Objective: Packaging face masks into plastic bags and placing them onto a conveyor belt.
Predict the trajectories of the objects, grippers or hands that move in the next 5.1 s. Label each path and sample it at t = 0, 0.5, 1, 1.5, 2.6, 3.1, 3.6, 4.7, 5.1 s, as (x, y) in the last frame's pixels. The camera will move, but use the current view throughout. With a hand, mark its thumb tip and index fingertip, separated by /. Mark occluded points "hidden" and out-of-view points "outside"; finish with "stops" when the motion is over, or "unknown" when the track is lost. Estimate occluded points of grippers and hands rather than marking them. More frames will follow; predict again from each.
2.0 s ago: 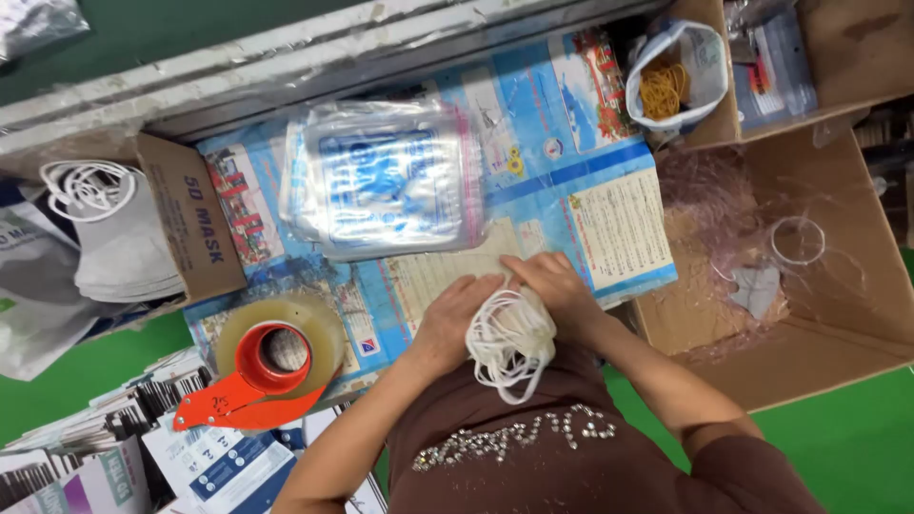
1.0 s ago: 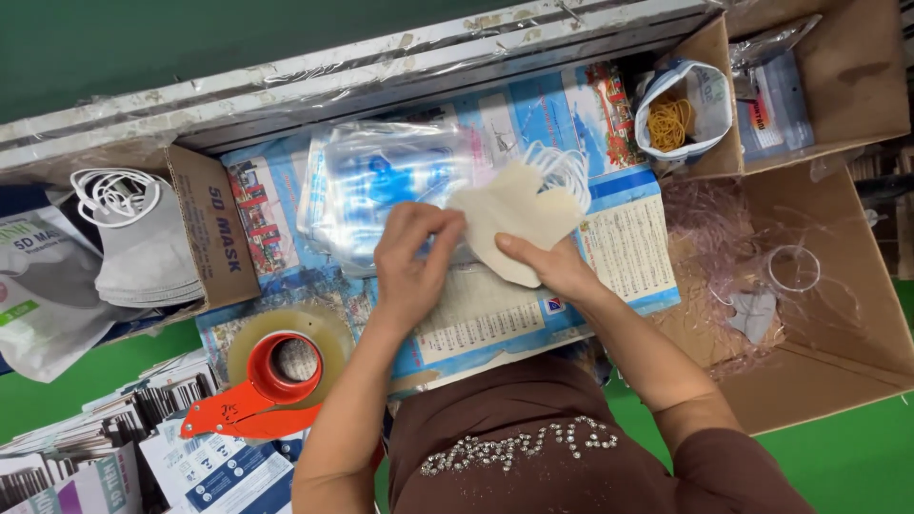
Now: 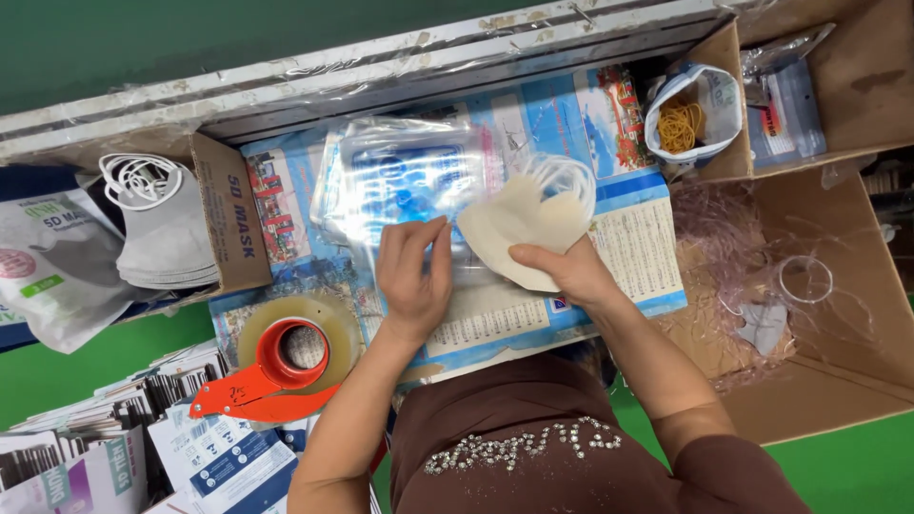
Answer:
stack of cream face masks: (524, 228) (556, 263) (529, 289) (524, 302) (541, 358) (523, 325) (533, 318) (532, 328) (223, 2)
clear printed plastic bag: (421, 214) (471, 276) (516, 301) (533, 303) (534, 333) (518, 309) (529, 303) (528, 325) (215, 12)
left hand: (449, 231)/(445, 221) (491, 266)/(459, 192) (529, 340)/(520, 283) (540, 325)/(527, 296) (522, 317)/(508, 243) (505, 304)/(498, 242) (502, 272)/(526, 246) (479, 318)/(476, 311) (305, 134)/(252, 107)
right hand: (518, 251)/(511, 221) (530, 288)/(530, 249) (531, 329)/(518, 292) (539, 314)/(526, 305) (520, 265)/(519, 235) (619, 192)/(618, 174) (724, 298)/(737, 286) (581, 276)/(592, 256) (577, 74)/(606, 22)

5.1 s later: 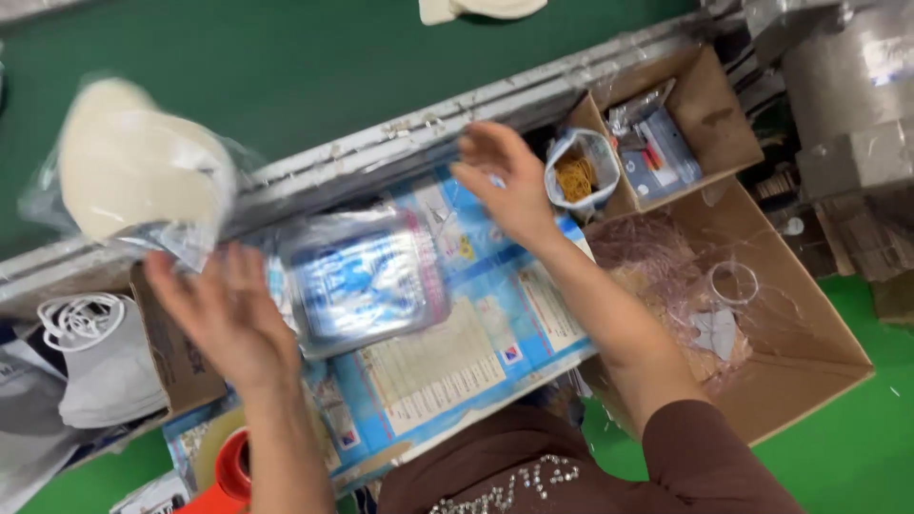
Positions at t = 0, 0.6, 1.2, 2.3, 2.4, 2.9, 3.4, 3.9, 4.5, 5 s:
stack of cream face masks: (143, 168) outside outside hidden hidden hidden hidden hidden hidden hidden
clear printed plastic bag: (136, 178) outside outside hidden hidden hidden hidden hidden hidden hidden
stack of cream face masks: (481, 9) outside (427, 343) (442, 395) (479, 370) (454, 403) (469, 413) (448, 269) (458, 316) (481, 409)
clear printed plastic bag: hidden hidden hidden hidden hidden hidden (344, 288) (340, 294) (356, 321) (483, 409)
left hand: (223, 275)/(172, 260) (404, 353)/(402, 337) (432, 361)/(412, 334) (449, 407)/(431, 366) (362, 396)/(433, 385) (459, 416)/(451, 371) (462, 416)/(458, 376) (392, 292)/(383, 283) (427, 364)/(427, 351) (486, 433)/(494, 402)
right hand: (458, 172)/(471, 129) outside (462, 373)/(446, 301) (488, 378)/(465, 345) (511, 397)/(467, 363) (466, 392)/(459, 332) (468, 382)/(455, 351) (441, 301)/(439, 280) (452, 348)/(440, 325) (463, 421)/(445, 396)

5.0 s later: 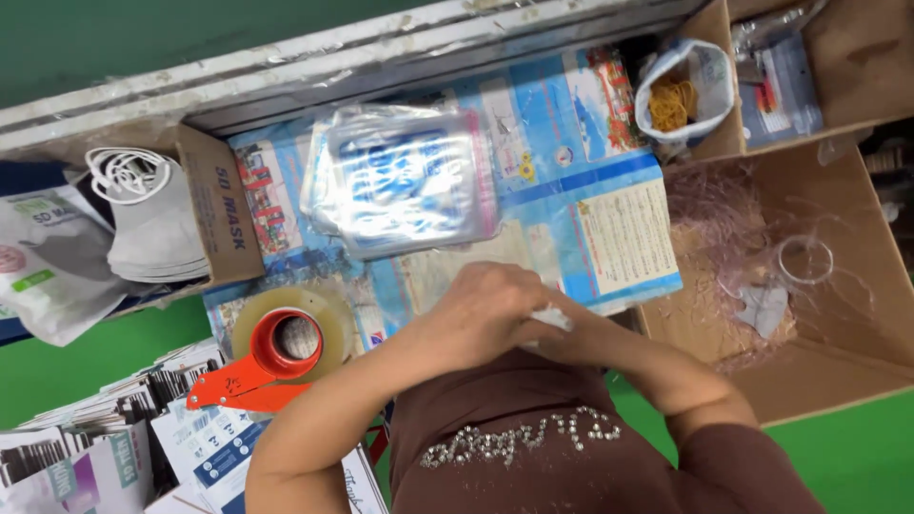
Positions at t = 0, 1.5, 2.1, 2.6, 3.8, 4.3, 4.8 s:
stack of cream face masks: (547, 320) (529, 336) (522, 307) (542, 336) outside hidden hidden
clear printed plastic bag: (540, 323) (518, 314) (513, 297) (535, 329) (234, 29) hidden hidden
left hand: (550, 343)/(565, 315) (520, 310)/(502, 232) (489, 272)/(506, 247) (503, 292)/(521, 266) (255, 131)/(213, 113) (551, 279)/(555, 270) (540, 280)/(546, 275)
right hand: (513, 331)/(499, 302) (517, 252)/(516, 226) (759, 290)/(754, 290) (591, 305)/(576, 268) (576, 220)/(574, 204) (559, 157)/(572, 118) outside

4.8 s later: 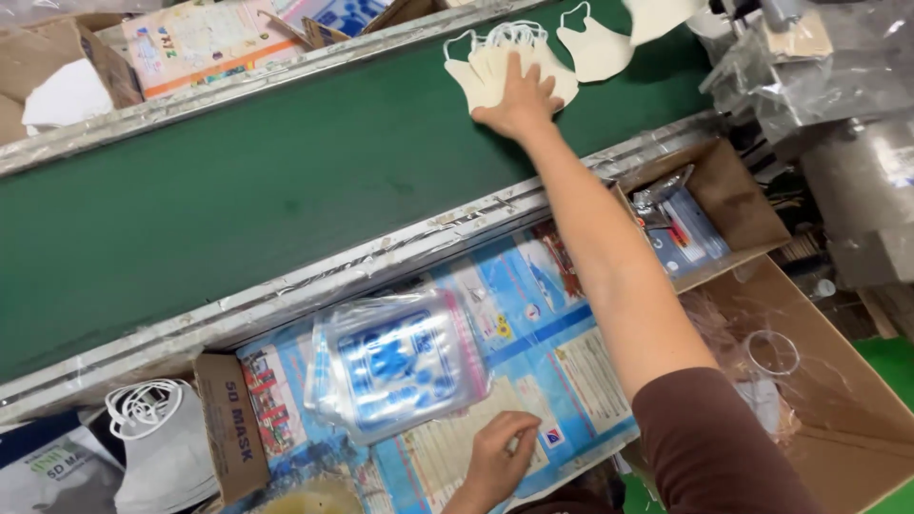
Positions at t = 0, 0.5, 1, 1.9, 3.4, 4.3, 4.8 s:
stack of cream face masks: (511, 76) (449, 228) (478, 436) (499, 455) (481, 362) (481, 433) (485, 429)
clear printed plastic bag: hidden hidden (385, 355) (385, 355) (387, 371) (486, 451) (495, 435)
left hand: (531, 429)/(535, 422) (502, 437)/(478, 384) (480, 456)/(460, 420) (503, 476)/(494, 442) (456, 406)/(453, 393) (499, 469)/(481, 425) (480, 437)/(480, 423)
right hand: (475, 116)/(516, 40) (493, 246)/(483, 224) (495, 449)/(479, 401) (506, 447)/(492, 409) (482, 387)/(471, 367) (515, 456)/(504, 448) (502, 407)/(502, 395)

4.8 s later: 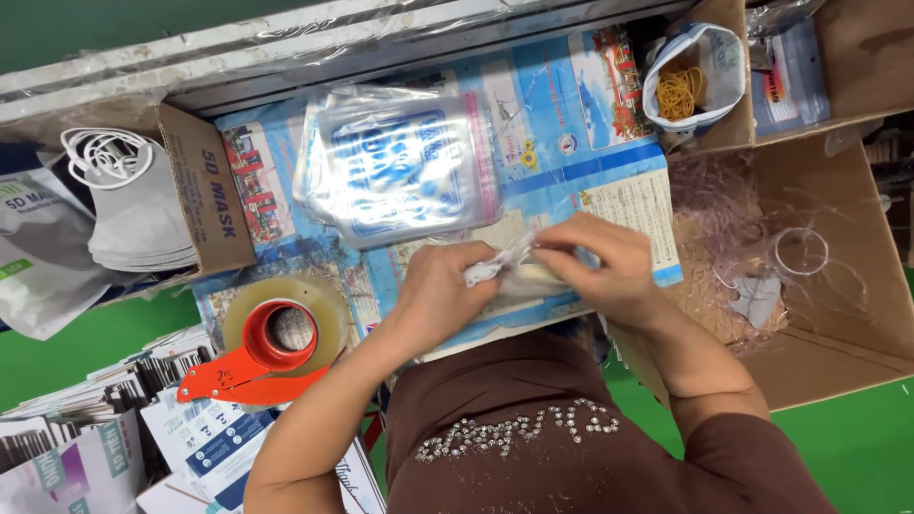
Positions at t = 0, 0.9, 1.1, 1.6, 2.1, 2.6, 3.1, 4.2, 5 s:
stack of cream face masks: (517, 271) (504, 282) (513, 294) (523, 291) (518, 280) (516, 271) (523, 278) (532, 281) (550, 278)
clear printed plastic bag: (521, 278) (512, 287) (516, 299) (526, 294) (519, 285) (515, 265) (523, 272) (531, 275) (549, 263)
left hand: (502, 277)/(505, 262) (508, 269)/(509, 252) (513, 281)/(515, 255) (519, 279)/(523, 259) (516, 280)/(514, 248) (468, 238)/(475, 226) (480, 251)/(495, 236) (504, 241)/(501, 226) (502, 277)/(500, 219)
right hand: (538, 252)/(542, 239) (523, 277)/(511, 240) (517, 259)/(506, 232) (529, 228)/(530, 209) (544, 241)/(536, 212) (563, 234)/(556, 222) (528, 218)/(524, 223) (523, 225)/(525, 229) (561, 204)/(556, 215)

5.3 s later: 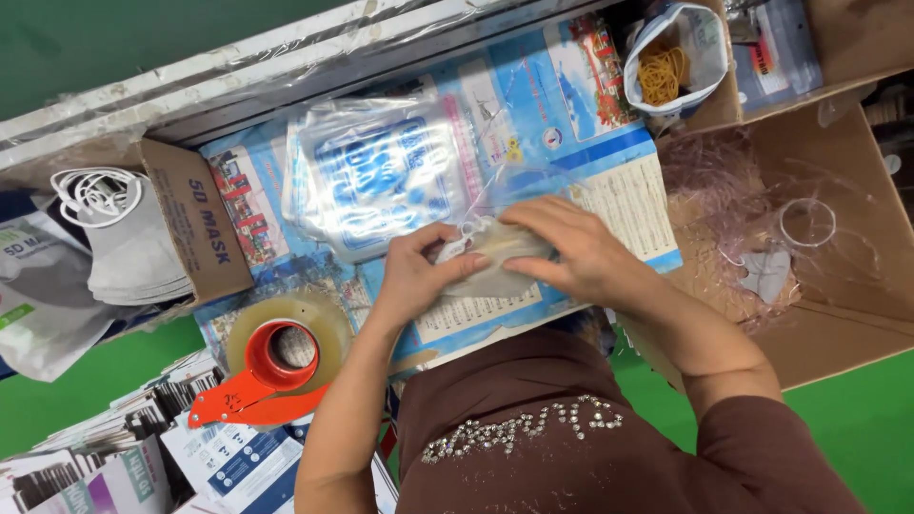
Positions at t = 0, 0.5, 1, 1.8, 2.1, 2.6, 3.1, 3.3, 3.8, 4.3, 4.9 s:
stack of cream face masks: (496, 258) (499, 302) (510, 307) (508, 306) (514, 300) (479, 306) (484, 325) (492, 326) (521, 299) (536, 322) (523, 322)
clear printed plastic bag: (500, 246) (500, 287) (514, 294) (510, 299) (511, 293) (473, 288) (475, 306) (484, 307) (514, 288) (530, 313) (517, 319)
left hand: (482, 266)/(469, 254) (478, 334)/(467, 274) (498, 339)/(489, 282) (512, 342)/(498, 279) (505, 330)/(505, 300) (463, 304)/(460, 286) (472, 314)/(442, 239) (476, 315)/(445, 240) (487, 276)/(508, 258) (483, 282)/(504, 262) (453, 316)/(458, 312)
right hand: (511, 266)/(507, 215) (506, 283)/(496, 271) (523, 289)/(508, 280) (514, 297)/(504, 287) (540, 283)/(524, 269) (553, 181)/(559, 160) (452, 249)/(441, 228) (462, 244)/(449, 232) (750, 264)/(743, 272) (569, 269)/(555, 250) (569, 265)/(571, 259)

